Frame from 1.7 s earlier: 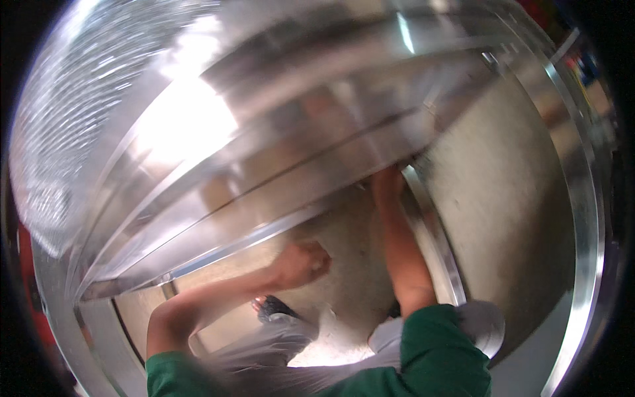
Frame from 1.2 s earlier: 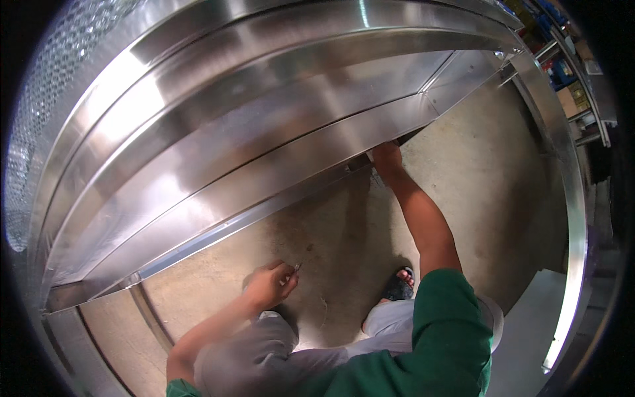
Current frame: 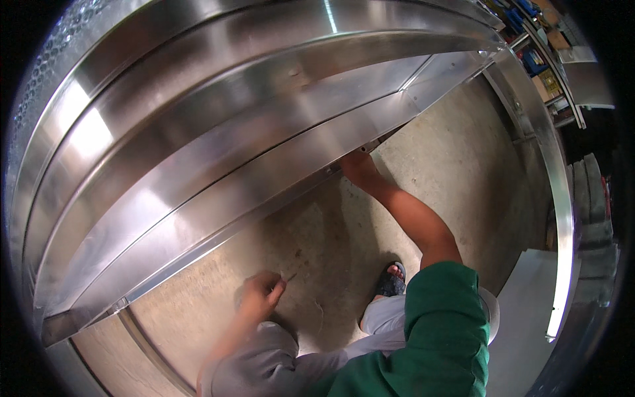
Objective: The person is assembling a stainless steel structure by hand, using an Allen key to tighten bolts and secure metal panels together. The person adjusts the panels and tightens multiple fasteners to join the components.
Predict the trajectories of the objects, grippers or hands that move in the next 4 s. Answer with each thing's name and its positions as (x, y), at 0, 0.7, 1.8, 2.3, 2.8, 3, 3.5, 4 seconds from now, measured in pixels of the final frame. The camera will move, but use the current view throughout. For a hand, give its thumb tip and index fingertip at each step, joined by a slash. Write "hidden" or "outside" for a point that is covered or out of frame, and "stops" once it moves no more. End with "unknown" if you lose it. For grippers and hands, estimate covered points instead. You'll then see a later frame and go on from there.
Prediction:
silver L-shaped Allen key: (288, 279) (298, 246) (438, 80) (433, 66) (430, 65) (427, 78) (442, 83) (447, 81)
left hand: (284, 281)/(278, 282) (298, 276)/(292, 277) (416, 103)/(416, 96) (395, 66)/(404, 75) (392, 60)/(401, 71) (395, 76)/(397, 86) (450, 63)/(441, 62) (454, 56)/(446, 56)
right hand: (344, 161)/(343, 158) (342, 231)/(346, 221) (450, 66)/(433, 65) (447, 57)/(431, 57) (450, 52)/(423, 56) (449, 62)/(430, 67) (447, 98)/(433, 114) (452, 93)/(434, 109)

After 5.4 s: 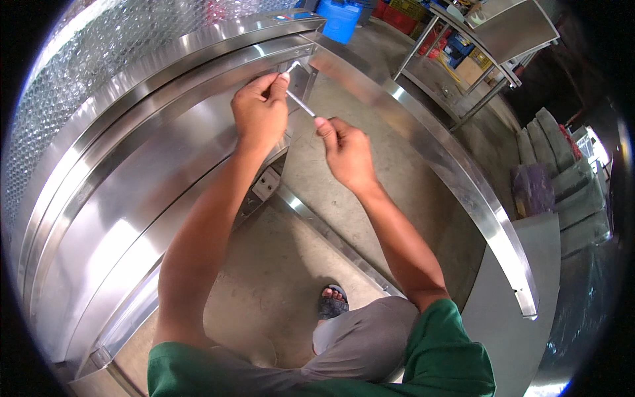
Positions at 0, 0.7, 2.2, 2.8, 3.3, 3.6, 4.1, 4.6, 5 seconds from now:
silver L-shaped Allen key: (301, 103) (301, 112) (280, 90) (276, 123) (285, 83) (277, 104) (299, 105) (305, 112) (312, 109)
left hand: (285, 75)/(286, 81) (286, 71)/(287, 84) (273, 81)/(290, 81) (274, 98)/(274, 95) (282, 95)/(277, 87) (280, 88)/(282, 83) (289, 78)/(295, 89) (285, 70)/(293, 85) (287, 71)/(297, 85)
right hand: (317, 120)/(321, 135) (312, 122)/(310, 148) (259, 87)/(279, 104) (276, 136)/(277, 130) (259, 114)/(261, 118) (271, 118)/(274, 116) (308, 117)/(310, 114) (315, 126)/(317, 121) (326, 125)/(324, 139)

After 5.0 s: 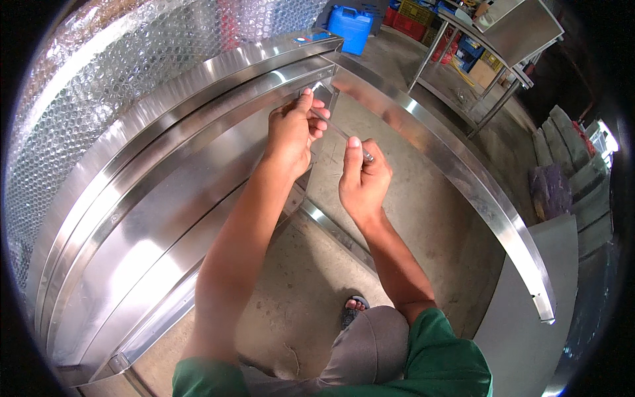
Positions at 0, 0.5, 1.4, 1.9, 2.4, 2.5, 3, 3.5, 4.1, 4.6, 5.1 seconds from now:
silver L-shaped Allen key: (334, 128) (295, 99) (306, 118) (310, 127) (327, 132) (328, 130) (321, 126) (318, 128) (315, 131) (330, 130) (341, 129)
left hand: (309, 91)/(318, 104) (301, 97)/(320, 100) (266, 102)/(289, 94) (280, 109)/(287, 105) (315, 101)/(315, 99) (316, 100)/(316, 96) (310, 100)/(308, 94) (312, 105)/(307, 101) (303, 101)/(305, 109) (310, 96)/(313, 99) (317, 100)/(320, 99)
right hand: (349, 143)/(347, 156) (283, 100)/(303, 110) (258, 148)/(252, 121) (329, 136)/(331, 137) (333, 145)/(336, 146) (334, 142)/(337, 142) (327, 137)/(332, 137) (298, 141)/(311, 116) (314, 145)/(322, 147) (343, 149)/(346, 142) (353, 148)/(357, 136)

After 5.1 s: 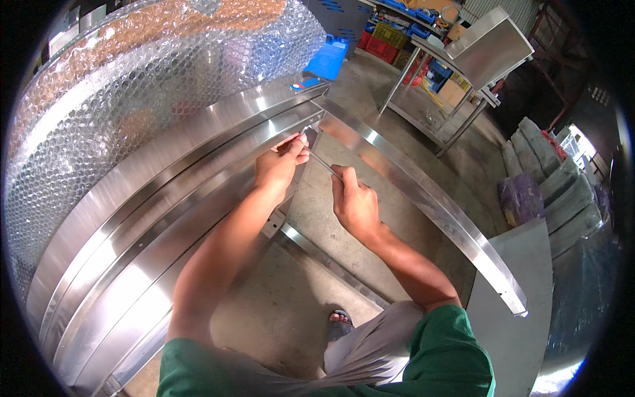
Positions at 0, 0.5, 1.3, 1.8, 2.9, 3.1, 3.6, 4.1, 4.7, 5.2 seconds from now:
silver L-shaped Allen key: (322, 163) (309, 163) (309, 163) (319, 169) (283, 148) (288, 149) (271, 162) (313, 165) (307, 166) (314, 167)
left hand: (302, 136)/(303, 135) (292, 138)/(296, 133) (298, 135)/(303, 135) (300, 134)/(309, 137) (292, 135)/(295, 138) (294, 135)/(291, 138) (285, 142)/(288, 147) (296, 137)/(298, 137) (297, 138)/(294, 132) (301, 134)/(304, 136)
right hand: (333, 180)/(337, 170) (322, 179)/(324, 178) (322, 184)/(322, 186) (323, 190)/(331, 182) (276, 156)/(291, 166) (272, 159)/(290, 170) (263, 194)/(276, 193) (324, 183)/(329, 182) (315, 181)/(319, 182) (325, 184)/(329, 192)

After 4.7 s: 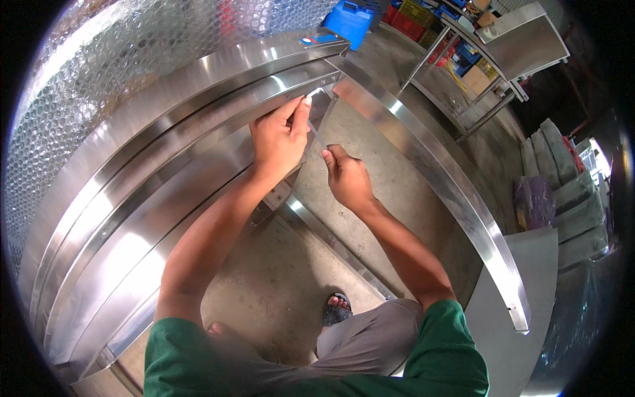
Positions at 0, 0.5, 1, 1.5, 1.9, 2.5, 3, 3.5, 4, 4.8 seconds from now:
silver L-shaped Allen key: (317, 137) (326, 138) (300, 128) (332, 140) (328, 148) (311, 139) (293, 130) (278, 136) (283, 132) (282, 126)
left hand: (307, 104)/(304, 97) (311, 99)/(316, 102) (303, 95)/(309, 103) (311, 94)/(318, 102) (309, 93)/(316, 102) (296, 94)/(312, 100) (296, 103)/(310, 113) (245, 157)/(237, 134) (261, 178)/(264, 164) (259, 173)/(264, 160)
right hand: (325, 153)/(330, 155) (337, 159)/(341, 167) (296, 145)/(317, 160) (351, 161)/(358, 174) (337, 172)/(345, 180) (267, 99)/(289, 116) (288, 145)/(308, 164) (327, 128)/(318, 136) (295, 114)/(282, 114) (295, 108)/(282, 110)

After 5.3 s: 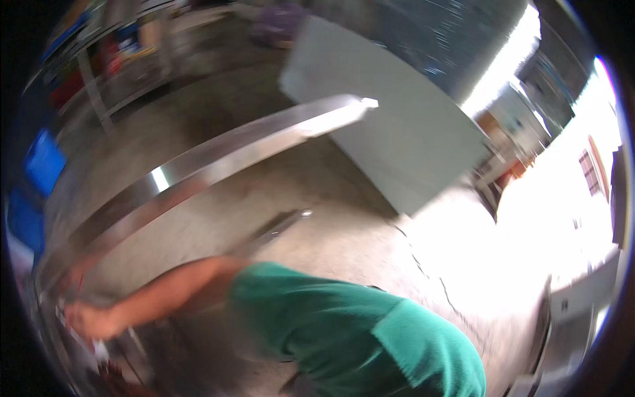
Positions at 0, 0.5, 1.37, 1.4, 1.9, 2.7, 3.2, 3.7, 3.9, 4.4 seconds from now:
left hand: (107, 345)/(102, 332) (104, 296)/(94, 284) (99, 324)/(108, 311) (98, 324)/(105, 311) (92, 328)/(102, 312) (94, 321)/(91, 326) (87, 310)/(86, 315) (85, 318)/(86, 318) (82, 319)/(84, 323) (82, 320)/(83, 323)
right hand: (76, 329)/(74, 331) (53, 284)/(52, 294) (63, 294)/(70, 303) (63, 294)/(70, 303) (65, 300)/(67, 304) (68, 306)/(67, 302) (70, 304)/(70, 305) (67, 310)/(70, 314) stops

